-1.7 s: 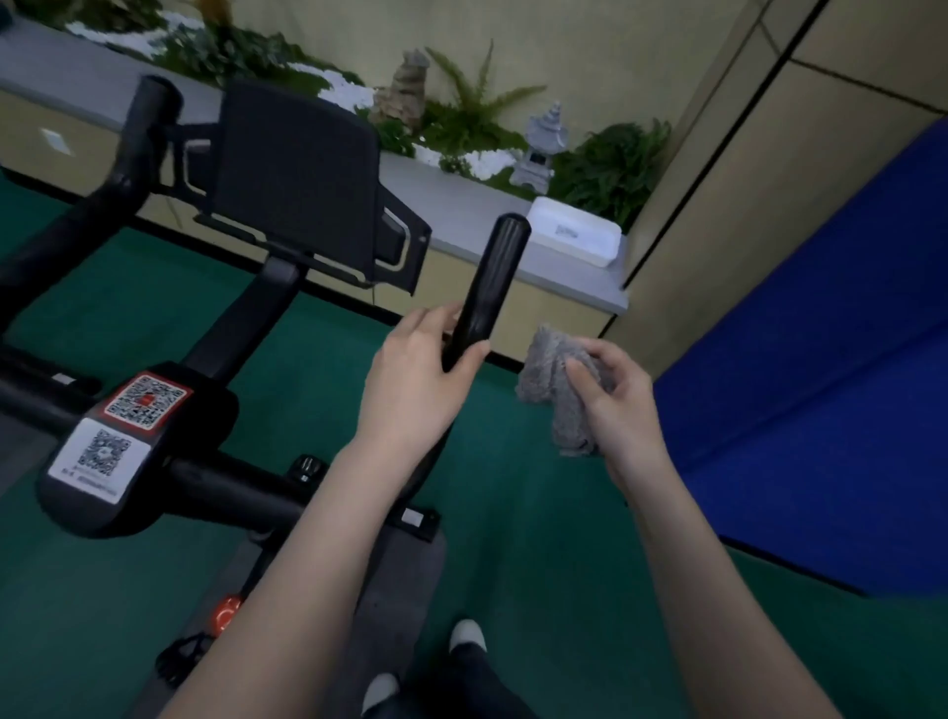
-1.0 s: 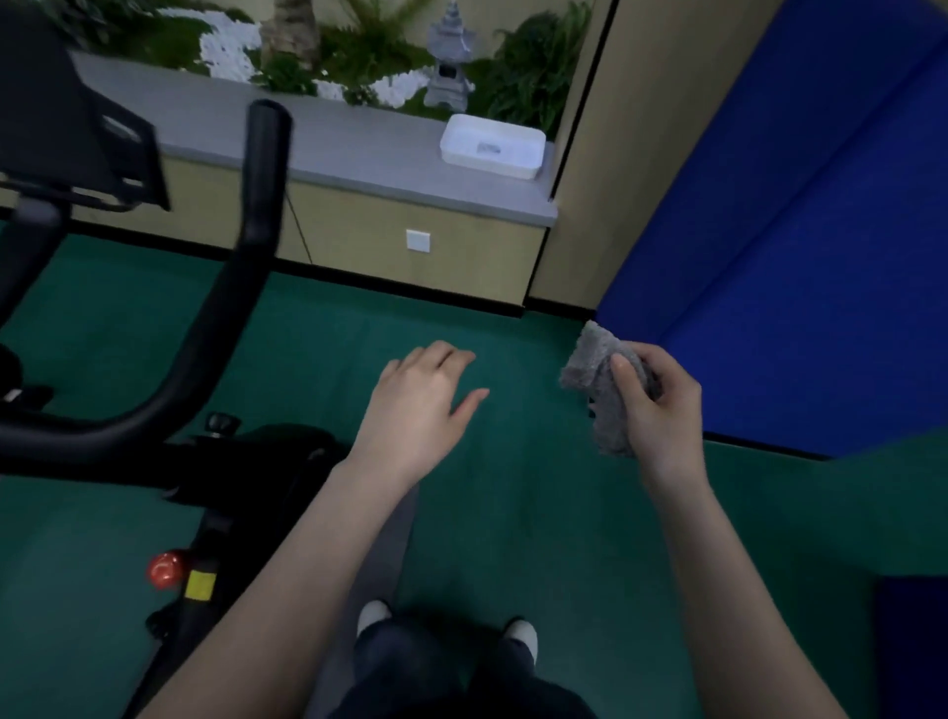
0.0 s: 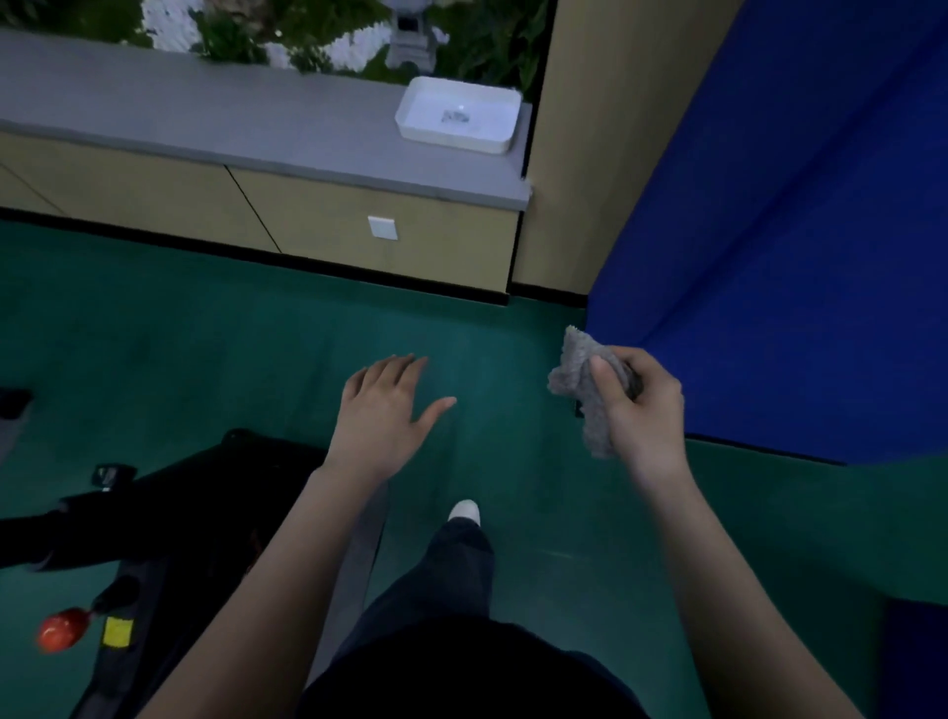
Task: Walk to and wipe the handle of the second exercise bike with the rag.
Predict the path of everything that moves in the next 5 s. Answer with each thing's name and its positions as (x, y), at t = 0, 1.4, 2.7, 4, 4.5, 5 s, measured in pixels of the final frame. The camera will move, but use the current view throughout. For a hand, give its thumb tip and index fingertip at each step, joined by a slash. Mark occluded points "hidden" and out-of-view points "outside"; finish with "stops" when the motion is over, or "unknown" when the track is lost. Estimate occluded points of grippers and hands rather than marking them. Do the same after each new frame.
gray rag: (587, 385) (392, 71) outside outside outside outside
left hand: (449, 397)/(420, 353) (296, 158)/(258, 159) (29, 81)/outside outside outside outside
right hand: (596, 358)/(593, 355) (384, 51)/(383, 52) outside outside outside outside

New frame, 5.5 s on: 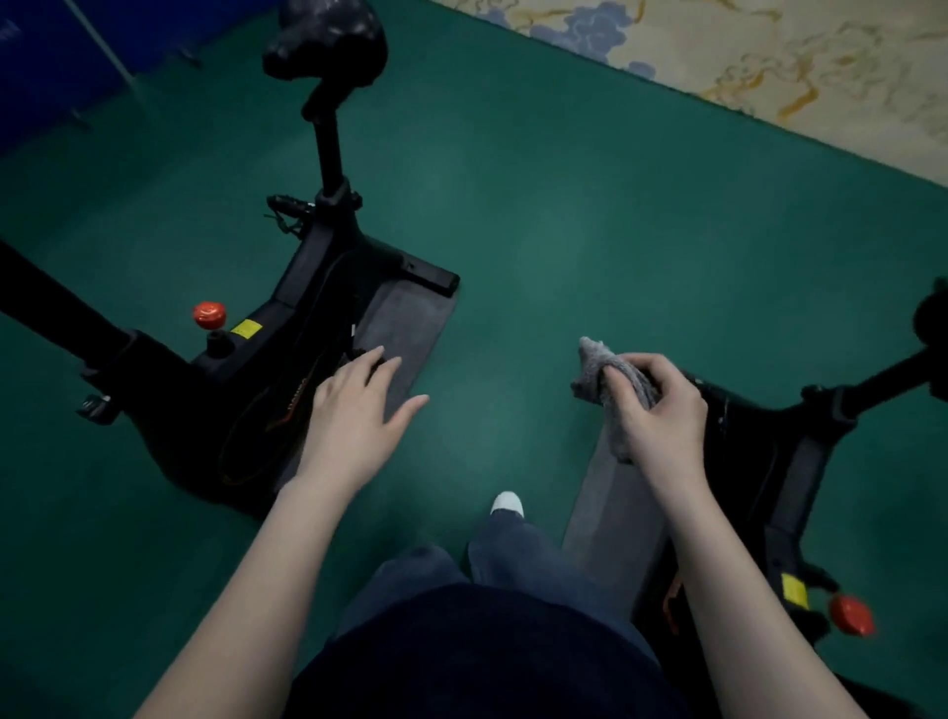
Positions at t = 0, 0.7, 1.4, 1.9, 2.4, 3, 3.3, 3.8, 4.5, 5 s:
gray rag: (607, 385) (498, 205) (334, 87) (215, 89) outside outside outside outside outside outside
left hand: (419, 394)/(393, 355) (375, 268)/(335, 252) (279, 198)/(234, 206) (240, 220)/(195, 274) (161, 321)/(110, 392) outside outside outside outside outside
right hand: (609, 370)/(610, 366) (494, 197)/(493, 191) (328, 88)/(322, 78) (208, 95)/(207, 85) outside outside outside outside outside outside

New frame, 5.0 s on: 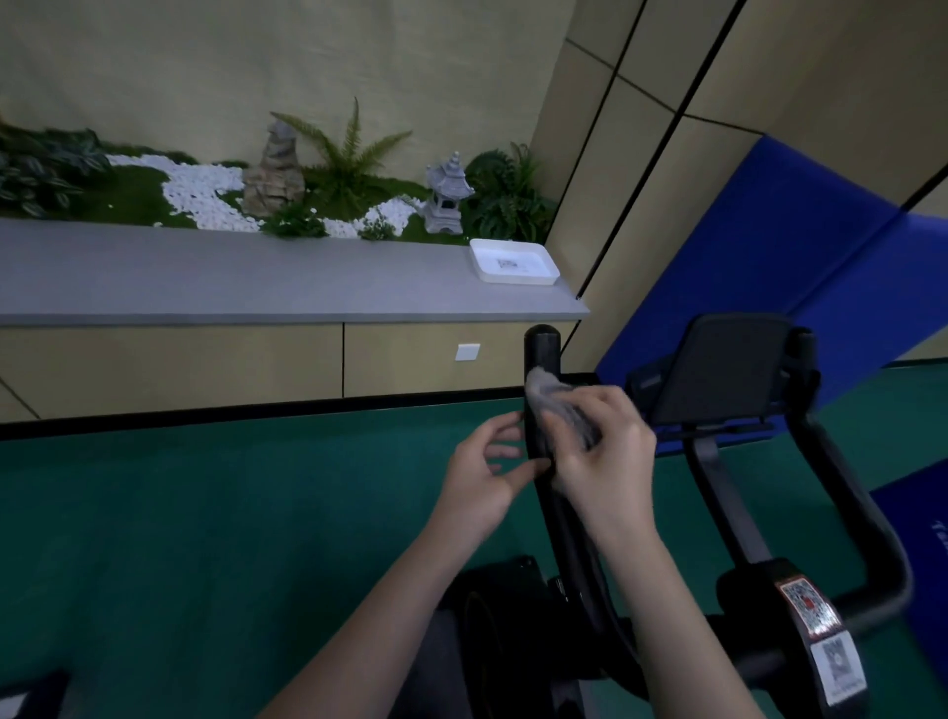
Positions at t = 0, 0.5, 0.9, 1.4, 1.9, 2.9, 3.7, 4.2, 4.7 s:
gray rag: (557, 405) (563, 394) (552, 320) (560, 375) (583, 376) (513, 370) (544, 321) (574, 437) (579, 438)
left hand: (548, 458)/(531, 414) (553, 462)/(533, 417) (553, 460)/(533, 414) (551, 463)/(533, 415) (553, 463)/(533, 417) (552, 446)/(538, 427) (544, 445)/(533, 428) (533, 416)/(534, 410) (538, 407)/(536, 399)
right hand: (553, 411)/(552, 400) (570, 397)/(567, 386) (569, 319)/(550, 317) (577, 357)/(557, 358) (593, 375)/(591, 365) (512, 366)/(497, 369) (567, 323)/(553, 321) (575, 428)/(569, 414) (564, 429)/(572, 419)

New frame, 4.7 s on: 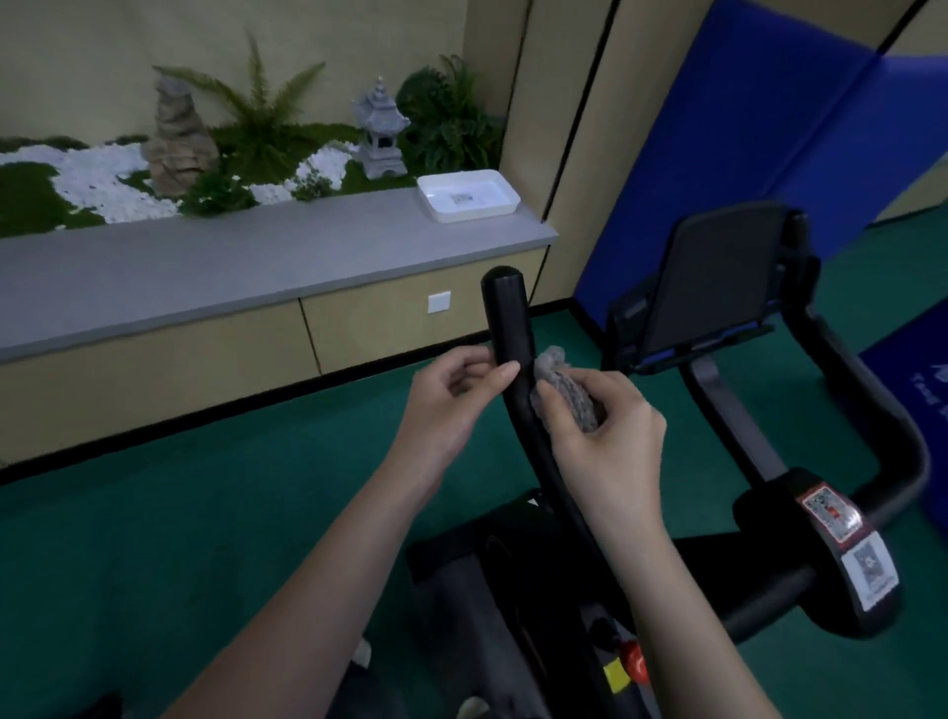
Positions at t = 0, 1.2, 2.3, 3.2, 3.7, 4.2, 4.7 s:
gray rag: (566, 390) (577, 435) (628, 520) (612, 557) (497, 506) (479, 459) (489, 482)
left hand: (513, 364)/(509, 356) (557, 379)/(552, 370) (554, 360)/(533, 373) stops
right hand: (547, 384)/(554, 370) (593, 434)/(578, 433) (612, 517)/(620, 520) (586, 551)/(602, 558) (496, 505)/(510, 508) (504, 437)/(511, 439) (525, 475)/(518, 485)

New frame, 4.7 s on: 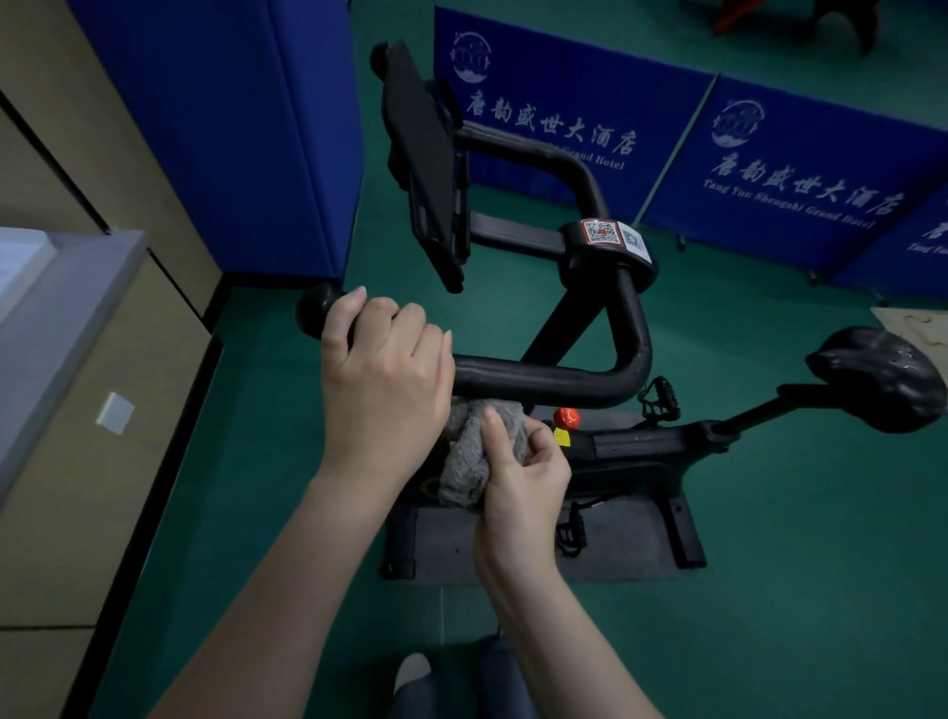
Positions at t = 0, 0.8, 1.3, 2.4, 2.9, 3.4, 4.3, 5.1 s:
gray rag: (477, 449) (562, 441) (636, 429) (521, 341) (592, 355) (604, 356) (656, 400) (587, 449)
left hand: (433, 320)/(412, 341) (447, 320)/(430, 340) (533, 352)/(516, 356) (498, 363)/(486, 357) (509, 356)/(487, 356) (574, 366)/(539, 365) stops
right hand: (490, 412)/(493, 424) (562, 403)/(574, 412) (625, 399)/(635, 402) (501, 345)/(493, 343) (582, 354)/(577, 357) (613, 355)/(597, 351) (668, 383)/(675, 374) (591, 423)/(585, 400)

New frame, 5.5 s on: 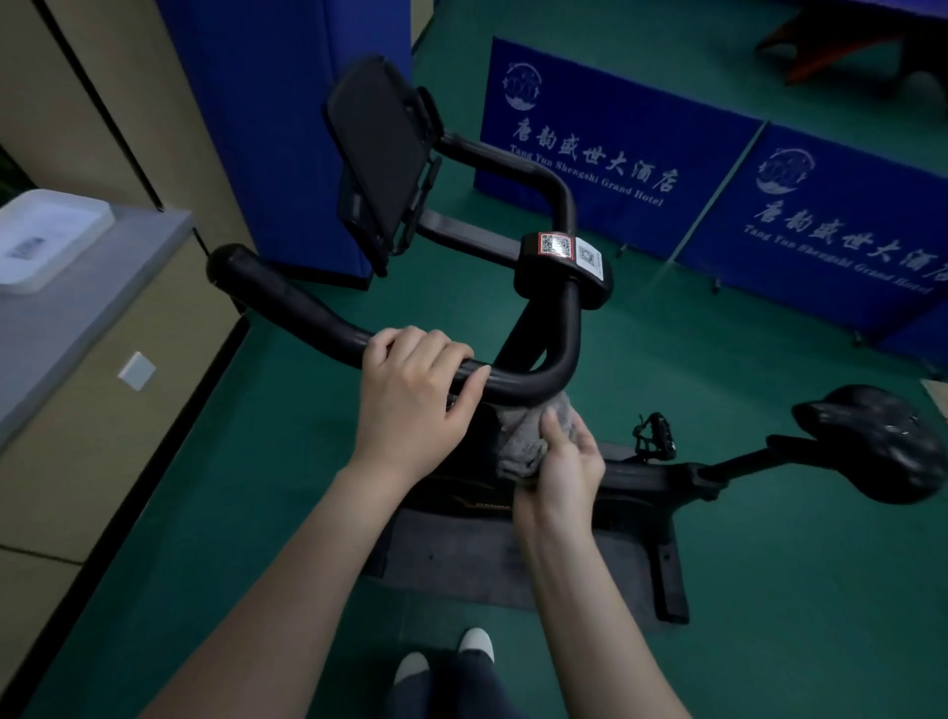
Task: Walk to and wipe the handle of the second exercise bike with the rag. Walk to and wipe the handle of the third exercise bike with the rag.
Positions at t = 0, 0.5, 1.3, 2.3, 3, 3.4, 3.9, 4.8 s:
gray rag: (527, 437) (586, 378) (581, 313) (534, 342) (548, 298) (581, 307) (586, 310) outside
left hand: (480, 358)/(461, 357) (481, 357)/(461, 359) (513, 353)/(496, 372) (511, 356)/(493, 376) (513, 356)/(496, 376) (511, 355)/(495, 376) (512, 375)/(494, 371) outside
right hand: (543, 414)/(550, 405) (577, 367)/(586, 351) (569, 314)/(567, 298) (523, 355)/(525, 359) (546, 300)/(541, 300) (578, 313)/(573, 298) (579, 306)/(568, 297) outside

